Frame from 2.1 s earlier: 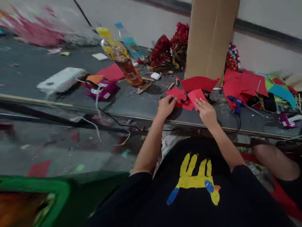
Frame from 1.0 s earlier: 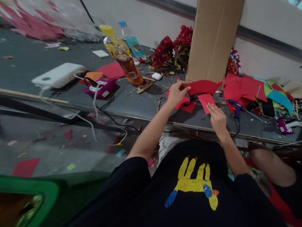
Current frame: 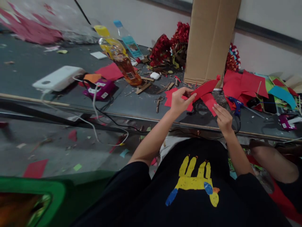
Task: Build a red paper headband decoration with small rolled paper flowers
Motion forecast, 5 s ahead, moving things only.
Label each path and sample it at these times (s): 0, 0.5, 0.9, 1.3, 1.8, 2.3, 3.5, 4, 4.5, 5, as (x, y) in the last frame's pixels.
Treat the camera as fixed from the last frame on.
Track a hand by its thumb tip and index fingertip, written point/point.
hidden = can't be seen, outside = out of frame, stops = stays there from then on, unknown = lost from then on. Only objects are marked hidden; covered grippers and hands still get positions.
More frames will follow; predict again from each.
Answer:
black headband with red paper fan: (203, 89) (204, 88) (204, 88) (203, 89) (202, 89) (201, 87) (206, 86) (198, 80) (200, 82) (198, 85)
small red paper piece: (210, 103) (208, 106) (206, 107) (209, 106) (210, 103) (211, 102) (228, 99) (234, 102) (223, 107) (221, 108)
left hand: (195, 94)/(192, 94) (195, 92)/(191, 92) (196, 93)/(192, 93) (195, 92)/(191, 92) (195, 92)/(192, 92) (190, 89)/(186, 91) (190, 90)/(182, 93) (179, 86)/(174, 90) (182, 87)/(175, 92) (182, 88)/(176, 93)
right hand: (221, 113)/(210, 108) (218, 117)/(208, 112) (216, 118)/(207, 113) (215, 119)/(207, 114) (215, 116)/(206, 112) (221, 115)/(212, 109) (239, 108)/(231, 100) (238, 106)/(237, 103) (232, 122)/(226, 116) (227, 121)/(219, 115)

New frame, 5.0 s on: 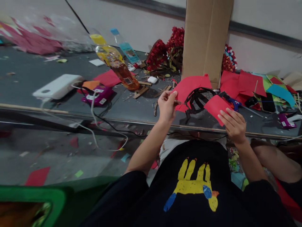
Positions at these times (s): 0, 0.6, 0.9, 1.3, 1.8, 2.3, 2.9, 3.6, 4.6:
small red paper piece: (218, 108) (216, 107) (214, 106) (213, 102) (212, 101) (211, 103) (212, 102) (207, 106) (205, 108)
left hand: (178, 90)/(172, 95) (177, 89)/(171, 95) (177, 90)/(172, 96) (177, 90)/(171, 96) (176, 89)/(172, 96) (175, 90)/(170, 96) (174, 88)/(169, 95) (178, 93)/(173, 97) (179, 97)/(175, 100)
right hand: (224, 121)/(216, 116) (220, 120)/(211, 117) (218, 117)/(210, 112) (219, 115)/(211, 111) (218, 113)/(208, 109) (216, 115)/(207, 110) (217, 115)/(209, 111) (212, 116)/(204, 111) (207, 114)/(201, 107)

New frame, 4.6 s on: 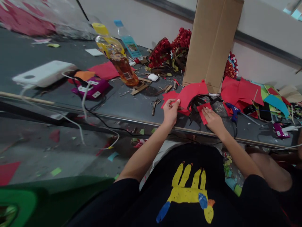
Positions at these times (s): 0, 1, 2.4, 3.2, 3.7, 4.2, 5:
black headband with red paper fan: (192, 93) (193, 91) (195, 92) (193, 89) (190, 86) (192, 87) (194, 91)
small red paper piece: (205, 112) (203, 112) (204, 111) (201, 110) (195, 115) (191, 119) (200, 110)
right hand: (207, 118)/(200, 111) (207, 120)/(200, 109) (205, 117)/(199, 109) (205, 119)/(197, 107) (200, 124)/(190, 110) (195, 127)/(185, 118) (201, 115)/(196, 108)

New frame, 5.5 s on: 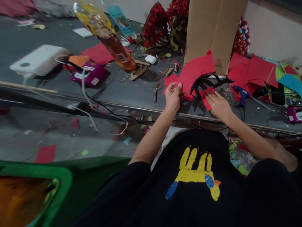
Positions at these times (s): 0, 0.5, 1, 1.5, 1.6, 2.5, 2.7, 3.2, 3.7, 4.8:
small red paper piece: (208, 98) (206, 95) (206, 95) (210, 96) (210, 96) (220, 84) (216, 89) (221, 82) (212, 86) (209, 89)
right hand: (211, 104)/(204, 95) (207, 101)/(202, 93) (208, 102)/(202, 93) (212, 103)/(205, 94) (213, 103)/(206, 93) (221, 91)/(215, 81) (217, 95)/(212, 87) (222, 90)/(215, 78) (214, 94)/(208, 83) (209, 96)/(204, 90)

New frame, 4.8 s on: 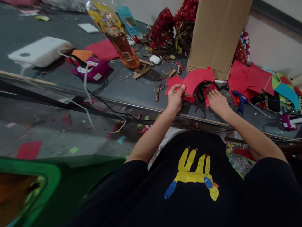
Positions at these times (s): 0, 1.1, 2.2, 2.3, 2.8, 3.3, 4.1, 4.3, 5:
small red paper piece: (209, 93) (210, 94) (210, 95) (210, 95) (210, 94) (211, 92) (213, 93) (213, 94) (217, 95)
right hand: (210, 99)/(205, 93) (210, 100)/(205, 92) (211, 102)/(206, 97) (211, 102)/(206, 96) (210, 99)/(206, 94) (211, 98)/(206, 92) (212, 100)/(206, 92) (213, 101)/(208, 93) (218, 101)/(213, 92)

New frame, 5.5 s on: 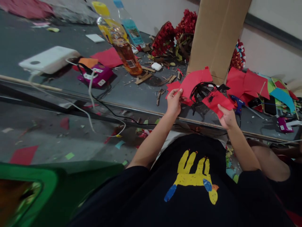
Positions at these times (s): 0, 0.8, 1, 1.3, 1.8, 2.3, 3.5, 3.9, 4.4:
small red paper piece: (218, 103) (218, 104) (219, 104) (219, 98) (212, 96) (211, 96) (213, 93) (212, 91) (211, 93)
right hand: (218, 104)/(218, 97) (218, 104)/(218, 98) (219, 103)/(217, 99) (218, 105)/(214, 96) (209, 104)/(208, 96) (208, 102)/(207, 98) (210, 99)/(208, 92) (208, 99)/(206, 92) (209, 99)/(208, 97)

